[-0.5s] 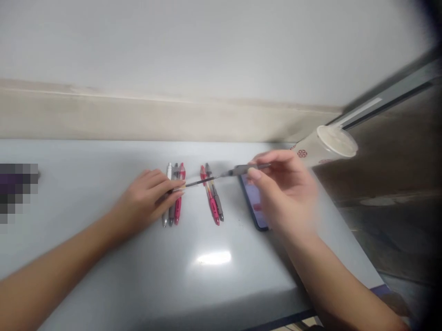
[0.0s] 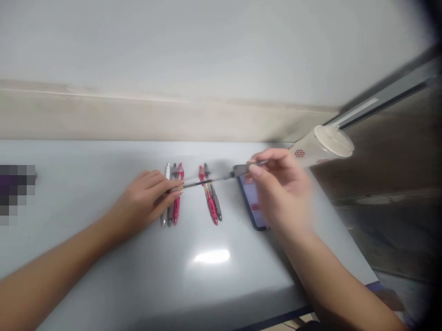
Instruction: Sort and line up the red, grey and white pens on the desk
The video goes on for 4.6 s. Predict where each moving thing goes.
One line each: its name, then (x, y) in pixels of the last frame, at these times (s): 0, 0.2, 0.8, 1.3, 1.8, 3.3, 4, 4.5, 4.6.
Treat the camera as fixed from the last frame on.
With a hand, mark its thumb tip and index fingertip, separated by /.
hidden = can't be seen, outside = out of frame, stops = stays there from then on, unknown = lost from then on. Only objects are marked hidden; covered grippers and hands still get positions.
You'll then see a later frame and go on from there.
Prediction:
grey gel pen with clear barrel: (209, 181) (209, 182) (197, 195) (196, 198) (195, 194) (200, 189) (218, 225) (211, 227) (210, 222)
left hand: (176, 191)/(185, 187) (176, 192)/(186, 187) (177, 194)/(184, 193) (178, 196)/(185, 197) (175, 194)/(183, 194) (175, 191)/(182, 186) (182, 204)/(201, 206) (182, 192)/(185, 186) (183, 194)/(181, 190)
right hand: (248, 165)/(256, 161) (242, 167)/(248, 163) (218, 182)/(239, 217) (213, 191)/(229, 217) (210, 206)/(211, 197) (222, 193)/(222, 194) (207, 220)/(197, 199) (201, 206)/(192, 185) (200, 202)/(195, 187)

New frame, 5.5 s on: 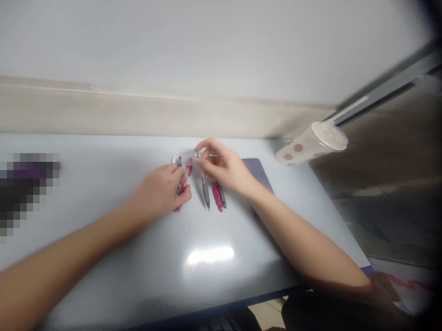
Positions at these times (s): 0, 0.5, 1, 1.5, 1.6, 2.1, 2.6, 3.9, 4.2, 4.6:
grey gel pen with clear barrel: (204, 182) (210, 173) (216, 175) (208, 189) (206, 185) (208, 189) (211, 186) (216, 183) stops
red gel pen with clear barrel: (185, 183) (182, 184) (183, 181) (183, 182) (184, 182) (182, 180) (183, 181) (195, 168) (188, 165) (203, 178)
left hand: (183, 185)/(180, 189) (186, 185)/(175, 191) (188, 186)/(178, 187) (181, 184)/(175, 191) (181, 183)/(175, 191) (182, 181)/(174, 191) (185, 179)/(174, 192) (195, 179)/(196, 180) (195, 178)/(195, 178) unknown
right hand: (197, 159)/(198, 154) (206, 155)/(206, 141) (210, 154)/(213, 143) (201, 166)/(202, 161) (199, 168)/(200, 157) (199, 168)/(201, 163) (203, 166)/(206, 161) (195, 197)/(199, 202) (205, 205)/(211, 191) (215, 196)/(222, 208)

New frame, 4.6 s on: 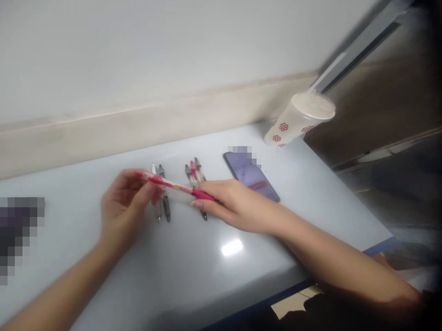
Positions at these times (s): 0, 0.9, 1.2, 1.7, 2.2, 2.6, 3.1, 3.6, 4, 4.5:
red gel pen with clear barrel: (176, 187) (188, 196) (191, 200) (186, 195) (183, 190) (182, 185) (186, 184) (192, 175) (191, 178) (183, 183)
right hand: (190, 205)/(205, 214) (197, 195)/(215, 212) (198, 198)/(218, 217) (199, 199)/(206, 197) (204, 185)/(210, 189) (208, 181)/(207, 177) (213, 172)/(220, 169) (230, 147)/(232, 140) (225, 149)/(228, 145) (206, 170)/(210, 167)

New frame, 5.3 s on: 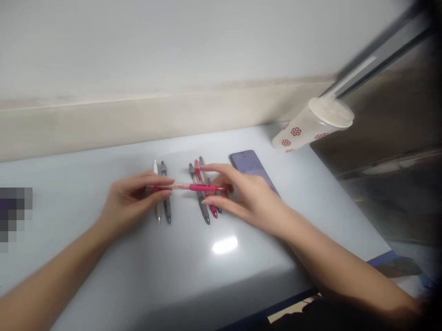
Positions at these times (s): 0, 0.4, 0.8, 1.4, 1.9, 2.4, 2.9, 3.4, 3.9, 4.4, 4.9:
red gel pen with clear barrel: (185, 187) (187, 191) (186, 193) (179, 181) (187, 183) (187, 191) (191, 196) (189, 195) stops
left hand: (170, 192)/(174, 184) (174, 196)/(170, 189) (173, 200)/(161, 196) (175, 164)/(169, 168) (196, 157)/(185, 149) (197, 164)/(188, 160) (202, 172)/(195, 162) (198, 170)/(190, 165) (194, 166)/(185, 164) (192, 166)/(186, 166) (194, 168)/(188, 172)
right hand: (206, 193)/(203, 188) (208, 193)/(211, 193) (206, 198)/(213, 201) (198, 205)/(210, 219) (200, 199)/(209, 200) (201, 204)/(212, 203) (208, 226)/(231, 223) (207, 222)/(223, 218) (212, 196)/(222, 197) (214, 194)/(220, 191) (210, 194)/(216, 189)

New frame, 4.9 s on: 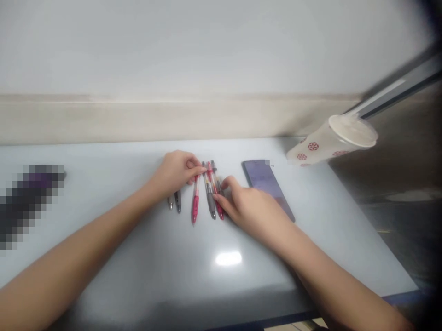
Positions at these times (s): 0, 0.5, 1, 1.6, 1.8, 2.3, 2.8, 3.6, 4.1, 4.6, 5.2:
grey gel pen with clear barrel: (178, 199) (178, 199) (178, 199) (176, 185) (176, 184) (181, 179) (203, 173) (212, 204) (211, 210) (205, 218) (199, 208)
left hand: (207, 169)/(201, 173) (206, 168)/(200, 169) (202, 171)/(200, 171) (187, 163)/(175, 160) (185, 162)/(169, 161) (184, 146)/(175, 151) (182, 123)/(166, 141) (172, 205)/(184, 205) (184, 213)/(187, 210) (197, 219)/(182, 232) (188, 205)/(168, 223)
right hand: (219, 196)/(225, 193) (218, 196)/(225, 193) (215, 201)/(229, 203) (214, 209)/(223, 209) (205, 221)/(219, 224) (206, 212)/(218, 219) (209, 199)/(220, 212) (216, 201)/(240, 230) (221, 187)/(239, 241) (212, 193)/(243, 243) (207, 214)/(207, 216)

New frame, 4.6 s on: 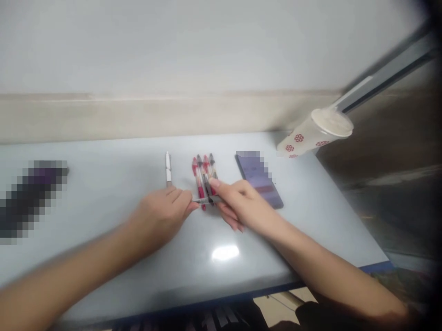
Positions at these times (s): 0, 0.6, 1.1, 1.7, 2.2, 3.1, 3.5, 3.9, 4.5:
grey gel pen with clear barrel: (202, 200) (198, 193) (197, 195) (196, 191) (206, 175) (205, 171) (201, 180) (198, 186) (198, 187)
left hand: (195, 202)/(182, 216) (187, 191)/(170, 208) (189, 194)/(168, 210) (184, 189)/(169, 204) (179, 187)/(188, 184) (176, 184)/(186, 181) (180, 187)/(192, 181) stops
right hand: (208, 178)/(236, 220) (204, 197)/(205, 201) (201, 202)/(201, 197) (206, 191)/(212, 189) (229, 163)/(234, 155) (233, 155)/(238, 147) (214, 175)/(216, 174) (212, 184)/(215, 189) (209, 189)/(207, 187)

